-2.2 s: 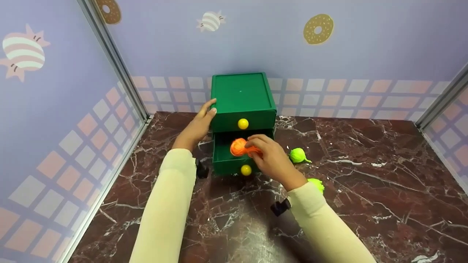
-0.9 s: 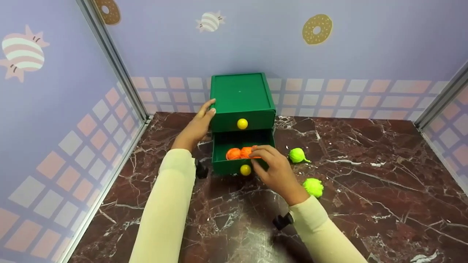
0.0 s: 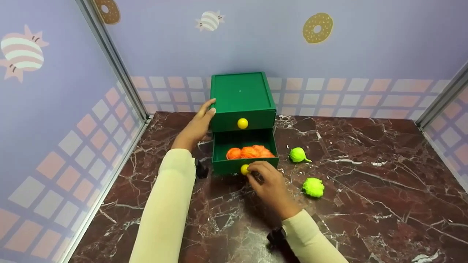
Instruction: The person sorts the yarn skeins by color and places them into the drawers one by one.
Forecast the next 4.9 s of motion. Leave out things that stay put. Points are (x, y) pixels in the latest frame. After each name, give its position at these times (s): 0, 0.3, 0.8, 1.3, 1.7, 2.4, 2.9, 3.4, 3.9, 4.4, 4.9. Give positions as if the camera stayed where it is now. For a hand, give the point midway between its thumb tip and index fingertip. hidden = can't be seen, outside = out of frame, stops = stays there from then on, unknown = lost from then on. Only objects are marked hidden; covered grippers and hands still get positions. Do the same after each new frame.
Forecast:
orange yarn skein: (233, 153) (233, 153) (233, 153) (234, 151) (234, 148) (233, 143) (233, 137) (232, 135) hidden hidden hidden
green middle drawer with yellow knob: (244, 160) (244, 160) (244, 160) (244, 158) (244, 155) (243, 150) (243, 146) (243, 144) (242, 143) stops
right hand: (245, 169) (244, 168) (242, 168) (242, 165) (242, 162) (242, 155) (241, 149) (241, 146) (241, 144) stops

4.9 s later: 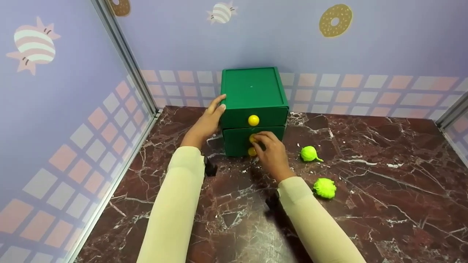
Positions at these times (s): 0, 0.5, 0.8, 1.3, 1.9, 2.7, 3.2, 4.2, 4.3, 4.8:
right hand: (250, 137) (250, 136) (253, 137) (255, 141) (254, 146) (250, 146) (248, 148) (247, 148) (247, 149) (249, 154)

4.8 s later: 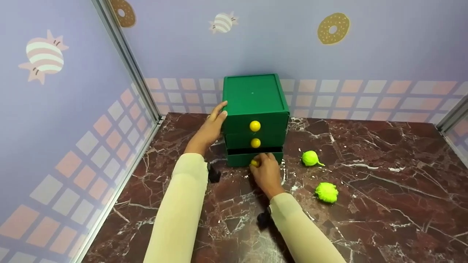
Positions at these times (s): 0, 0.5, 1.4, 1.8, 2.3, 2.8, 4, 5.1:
right hand: (251, 159) (252, 163) (252, 169) (252, 170) (253, 170) (256, 166) (276, 154) (293, 149)

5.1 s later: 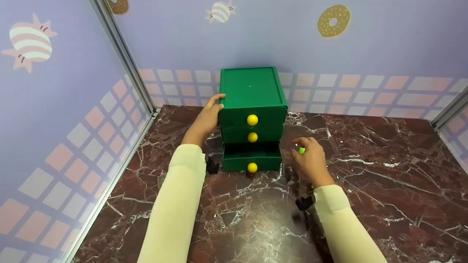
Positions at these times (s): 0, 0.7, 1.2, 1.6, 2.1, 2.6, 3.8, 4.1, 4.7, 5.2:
neon green yarn ball with loose tail: (303, 151) (306, 150) (306, 150) (305, 152) (304, 155) (303, 156) (292, 149) (287, 149) (280, 149) (276, 149)
right hand: (290, 143) (295, 143) (298, 145) (299, 148) (298, 152) (299, 152) (287, 145) (282, 144) (276, 144) (271, 144)

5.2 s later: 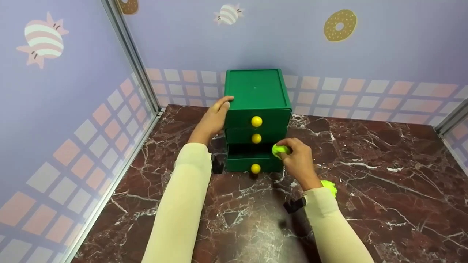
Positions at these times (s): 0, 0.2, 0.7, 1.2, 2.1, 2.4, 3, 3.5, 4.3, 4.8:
neon green yarn ball with loose tail: (280, 150) (277, 148) (270, 150) (264, 152) (254, 150) (251, 154) stops
right hand: (275, 145) (272, 144) (264, 146) (259, 148) (251, 148) (248, 150) (255, 151) (261, 151) (276, 151) (288, 152)

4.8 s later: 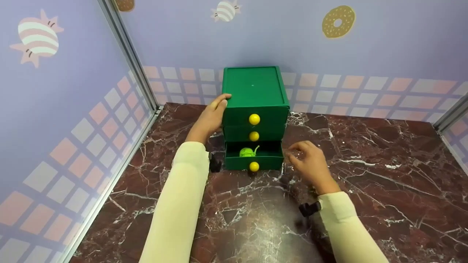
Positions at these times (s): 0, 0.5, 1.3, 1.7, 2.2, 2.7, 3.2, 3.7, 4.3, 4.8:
fluffy neon green yarn skein: (324, 188) (324, 188) (324, 188) (324, 188) (323, 188) (323, 186) (321, 183) (316, 180) (305, 168) (294, 160)
right hand: (286, 150) (296, 154) (306, 165) (310, 173) (313, 184) (314, 185) (314, 183) (310, 178) (298, 166) (287, 158)

